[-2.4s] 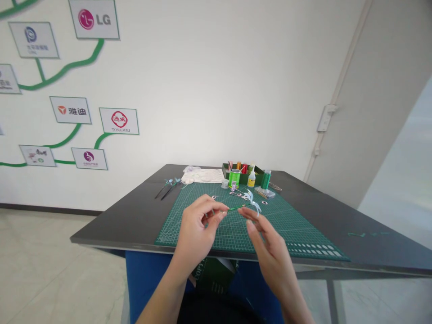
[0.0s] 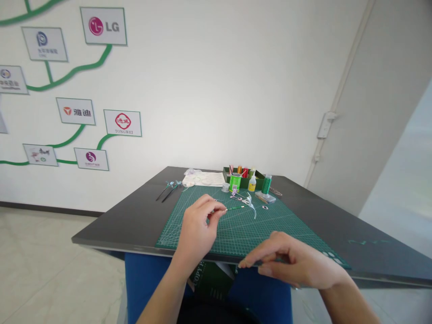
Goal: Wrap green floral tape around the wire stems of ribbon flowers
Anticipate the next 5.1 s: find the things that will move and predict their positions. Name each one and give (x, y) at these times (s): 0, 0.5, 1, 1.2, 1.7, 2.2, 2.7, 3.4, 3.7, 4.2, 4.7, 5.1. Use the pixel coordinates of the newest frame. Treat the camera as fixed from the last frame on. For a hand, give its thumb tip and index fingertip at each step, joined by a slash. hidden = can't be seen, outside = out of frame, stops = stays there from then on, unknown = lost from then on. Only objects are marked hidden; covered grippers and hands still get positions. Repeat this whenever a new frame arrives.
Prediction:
light blue ribbon flower with green wire stem: (246, 205) (257, 216) (253, 212) (243, 202) (245, 200) (252, 205) (259, 208) (265, 213) (264, 210) (255, 205) (255, 203) (262, 211)
thin green floral tape strand: hidden hidden (266, 286) (266, 303) hidden hidden hidden hidden hidden hidden hidden hidden
left hand: (221, 208)/(227, 215) (228, 214)/(236, 223) (224, 213)/(231, 221) (216, 208)/(223, 214) (227, 213)/(230, 214) (232, 215)/(238, 218) (237, 219)/(243, 221) (242, 221)/(242, 227) (254, 227)/(245, 230) (251, 229)/(245, 240) (251, 229)/(247, 239) (254, 233)/(251, 244)
right hand: (255, 266)/(246, 263) (255, 203)/(233, 198) (235, 195)/(223, 194) (234, 233)/(221, 235) (265, 241)/(252, 234) (248, 225)/(240, 213) (242, 218)/(232, 215) (246, 220)/(238, 224) (248, 223)/(240, 226) (251, 225)/(237, 222) (257, 228)/(241, 228) (262, 229)/(246, 230)

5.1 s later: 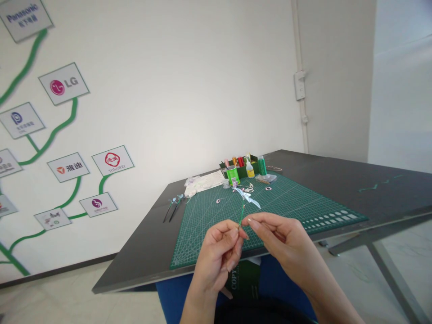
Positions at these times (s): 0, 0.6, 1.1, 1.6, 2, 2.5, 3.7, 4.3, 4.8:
light blue ribbon flower with green wire stem: (244, 202) (252, 208) (252, 210) (256, 216) (247, 212) (243, 208) stops
left hand: (240, 228)/(244, 238) (234, 226)/(243, 236) (230, 228)/(241, 234) (227, 231)/(239, 236) (219, 227)/(231, 231) (218, 222)/(230, 224) (214, 226)/(226, 229) (230, 226)/(231, 223) (230, 227)/(232, 225)
right hand: (246, 220)/(236, 226) (246, 221)/(239, 234) (249, 233)/(238, 242) (234, 184)/(220, 190) (236, 209)/(230, 216) (257, 252)/(249, 270) (238, 233)/(228, 240) (250, 234)/(235, 225) (249, 236)/(241, 217)

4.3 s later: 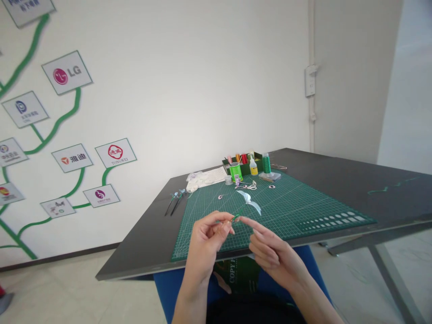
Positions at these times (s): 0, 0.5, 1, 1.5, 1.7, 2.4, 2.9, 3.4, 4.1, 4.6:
light blue ribbon flower with green wire stem: (245, 203) (247, 204) (248, 205) (254, 209) (258, 211) (259, 217) (263, 213) (258, 219) (240, 204) (253, 212)
left hand: (236, 222)/(236, 220) (235, 223)/(237, 221) (232, 222)/(237, 222) (233, 224)/(239, 226) (232, 224)/(237, 227) (231, 224)/(239, 231) (232, 227)/(243, 235) (227, 224)/(235, 232) (215, 214)/(223, 219) (223, 221)/(234, 225)
right hand: (254, 231)/(239, 222) (253, 233)/(245, 214) (247, 245)/(232, 233) (251, 241)/(231, 230) (251, 246)/(228, 233) (251, 256)/(229, 244) (254, 236)/(233, 240) (232, 197)/(225, 203) (257, 275)/(240, 288) (233, 203)/(218, 213)

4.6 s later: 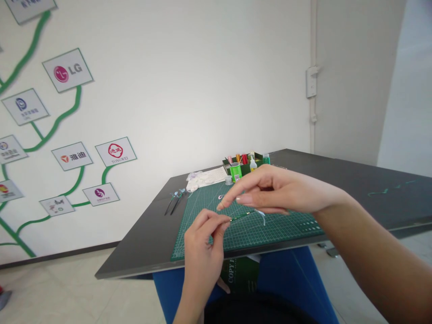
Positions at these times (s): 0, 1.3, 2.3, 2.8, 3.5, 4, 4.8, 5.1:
light blue ribbon flower with green wire stem: (254, 212) (250, 211) (255, 214) (251, 208) (250, 208) (250, 207) (259, 214) (262, 218)
thin green floral tape strand: hidden hidden (282, 285) (288, 292) (274, 288) (271, 295) (298, 301) (303, 271)
left hand: (224, 221)/(235, 225) (222, 222)/(232, 226) (220, 223)/(230, 231) (228, 220)/(234, 222) (225, 220)/(234, 221) (224, 221)/(234, 220) (228, 225)/(238, 229) (231, 226)/(241, 232)
right hand: (235, 203)/(219, 213) (282, 242)/(269, 273) (230, 206)/(221, 211) (259, 252)/(247, 261) (259, 231)/(249, 223) (244, 245)/(230, 235) (259, 240)/(234, 248) (236, 190)/(217, 193)

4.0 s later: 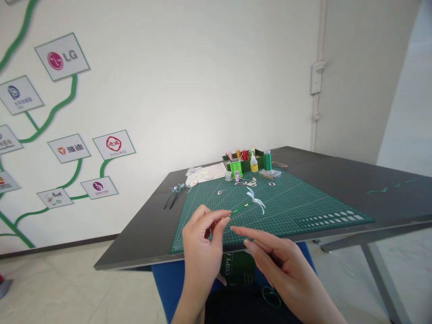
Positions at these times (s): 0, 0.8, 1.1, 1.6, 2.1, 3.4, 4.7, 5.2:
light blue ribbon flower with green wire stem: (250, 202) (259, 210) (263, 214) (263, 213) (244, 199) (262, 209) (245, 196) (248, 199)
thin green floral tape strand: (270, 290) (303, 299) (308, 267) (296, 271) (295, 284) (299, 263) (286, 303) (268, 292)
left hand: (223, 215)/(234, 215) (228, 219)/(238, 224) (231, 220)/(240, 227) (231, 220)/(239, 226) (217, 211)/(225, 216) (228, 216)/(238, 222) (225, 212)/(231, 213) (228, 216)/(232, 217)
right hand: (243, 240)/(229, 230) (262, 236)/(235, 243) (238, 184)/(218, 186) (229, 183)/(219, 187) (251, 245)/(237, 250) (249, 200)/(233, 204) (242, 218)/(234, 212) (231, 215)/(225, 217)

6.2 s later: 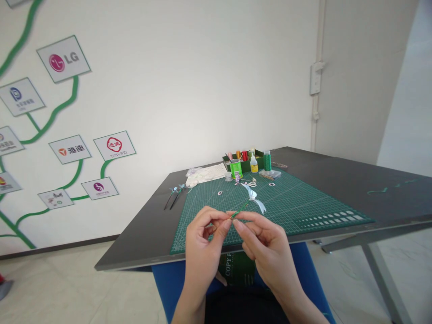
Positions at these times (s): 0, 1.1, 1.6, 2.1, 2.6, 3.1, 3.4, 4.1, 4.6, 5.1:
thin green floral tape strand: hidden hidden hidden (277, 298) (280, 299) (283, 304) (283, 304) (282, 305) (277, 298) (279, 301)
left hand: (231, 218)/(232, 224) (236, 217)/(230, 232) (237, 219)/(229, 240) (237, 215)/(242, 237) (241, 224)/(242, 235) (242, 223)/(231, 233) (239, 218)/(234, 229) (242, 220)/(232, 229) (241, 221)/(231, 230) (242, 222)/(241, 231)
right hand: (234, 221)/(226, 222) (239, 217)/(229, 219) (239, 217)/(235, 222) (243, 213)/(238, 218) (243, 216)/(238, 223) (248, 217)/(233, 220) (249, 218)/(234, 220) (248, 220)/(233, 220) (249, 218)/(235, 220) (248, 214)/(236, 220)

